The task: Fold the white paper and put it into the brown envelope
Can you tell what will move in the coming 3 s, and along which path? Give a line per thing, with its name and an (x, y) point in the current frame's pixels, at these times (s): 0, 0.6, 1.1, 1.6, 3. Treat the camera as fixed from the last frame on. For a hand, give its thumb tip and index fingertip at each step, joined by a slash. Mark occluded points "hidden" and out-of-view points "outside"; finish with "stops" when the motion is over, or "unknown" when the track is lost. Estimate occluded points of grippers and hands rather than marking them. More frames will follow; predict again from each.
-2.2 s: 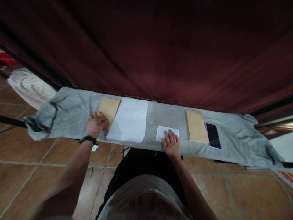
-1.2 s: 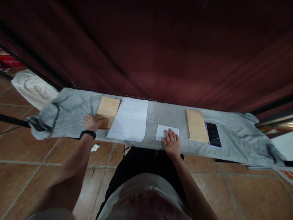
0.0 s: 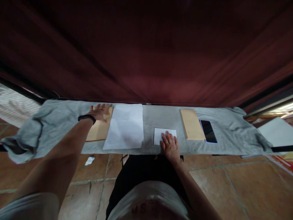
brown envelope: (99, 125) (112, 127) (126, 130) (144, 143) (156, 153)
right hand: (162, 143)/(162, 134) (163, 142)/(163, 134) (165, 135)/(154, 131) (164, 150)/(161, 148) (171, 155)/(168, 155)

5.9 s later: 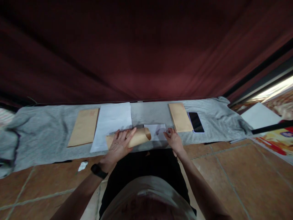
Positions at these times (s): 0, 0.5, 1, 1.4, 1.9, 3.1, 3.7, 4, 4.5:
brown envelope: (130, 139) (127, 137) (127, 137) (126, 137) (127, 137) (137, 138) (139, 136) (145, 130) (148, 126)
left hand: (131, 145)/(136, 129) (129, 144)/(132, 128) (128, 144)/(131, 127) (128, 145)/(131, 127) (129, 145)/(133, 128) (138, 146)/(142, 129) (139, 144)/(144, 128) (144, 140)/(148, 125) (150, 138)/(147, 136)
right hand: (164, 133)/(166, 130) (161, 135)/(167, 131) (167, 132)/(167, 133) (165, 133)/(164, 133) (162, 135)/(162, 138) (152, 138)/(151, 141) (156, 136)/(156, 134) (159, 134)/(159, 137) (162, 134)/(162, 136)

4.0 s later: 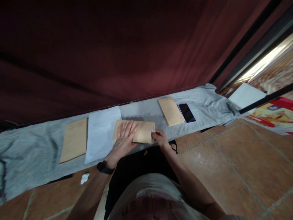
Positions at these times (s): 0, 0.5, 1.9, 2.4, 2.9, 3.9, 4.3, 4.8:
brown envelope: (135, 131) (138, 126) (139, 127) (140, 127) (147, 125) stops
left hand: (137, 141)/(138, 126) (142, 138)/(139, 137) (146, 137)/(144, 137) (146, 138)/(144, 136) (144, 136)/(142, 131) (153, 119)/(153, 113) (152, 130)/(155, 122) (150, 145)/(152, 136)
right hand: (151, 133)/(152, 135) (154, 132)/(155, 133) (151, 136)/(152, 135) (150, 136)/(151, 135) (159, 129)/(159, 126) (154, 133)/(150, 129) (155, 134)/(152, 132) (156, 135)/(153, 133)

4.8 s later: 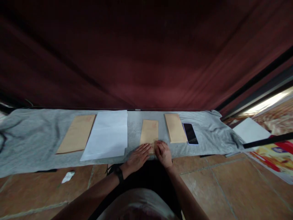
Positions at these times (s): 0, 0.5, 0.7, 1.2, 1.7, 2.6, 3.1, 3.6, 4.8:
brown envelope: (149, 137) (149, 135) (149, 134) (148, 133) (149, 135) (150, 133) (150, 133) (150, 133) (152, 129)
left hand: (149, 157)/(153, 149) (147, 154)/(152, 152) (147, 152)/(153, 150) (149, 145)/(152, 141) (153, 130)/(155, 124) (148, 152)/(152, 146) (143, 150)/(148, 147) (144, 157)/(147, 148) (151, 140)/(149, 135)
right hand: (157, 148)/(154, 146) (159, 138)/(158, 136) (158, 135)/(156, 137) (155, 146)/(152, 140) (156, 148)/(154, 143) (155, 151)/(154, 146) (155, 149)/(152, 146) (153, 155)/(151, 147) (156, 145)/(153, 144)

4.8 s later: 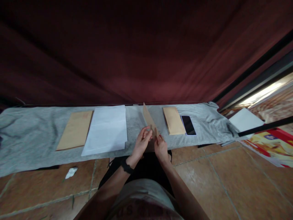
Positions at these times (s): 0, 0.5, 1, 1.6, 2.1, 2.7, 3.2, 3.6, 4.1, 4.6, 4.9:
brown envelope: (150, 122) (148, 126) stops
left hand: (150, 133)/(148, 129) (146, 141)/(143, 133) (140, 137)/(140, 131) (150, 122)/(152, 117) (153, 135)/(155, 128) (151, 123)/(152, 117) (151, 143)/(154, 135) (149, 156)/(152, 142) (149, 157)/(151, 143) (145, 157)/(147, 143) (143, 156)/(145, 143)
right hand: (155, 138)/(152, 137) (149, 139)/(148, 143) (153, 149)/(149, 141) (153, 147)/(150, 140) (153, 147)/(150, 141) (154, 147)/(150, 141) (156, 147)/(151, 142) (156, 148)/(151, 141) (152, 150)/(149, 141) (155, 149)/(152, 141) (157, 148)/(154, 140)

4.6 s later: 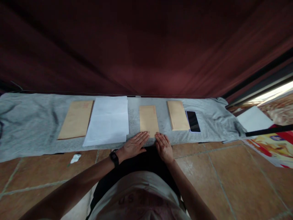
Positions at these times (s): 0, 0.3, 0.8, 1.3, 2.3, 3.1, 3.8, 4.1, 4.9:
left hand: (146, 150)/(149, 137) (144, 149)/(147, 137) (144, 149)/(147, 137) (143, 148)/(146, 137) (142, 146)/(145, 137) (143, 144)/(146, 137) (156, 121)/(156, 112) (156, 116)/(156, 108) (155, 131)/(158, 124)
right hand: (157, 143)/(155, 135) (159, 143)/(157, 135) (149, 144)/(147, 135) (152, 140)/(151, 130) (150, 115)/(153, 109) (154, 137)/(155, 128) (156, 142)/(155, 133) stops

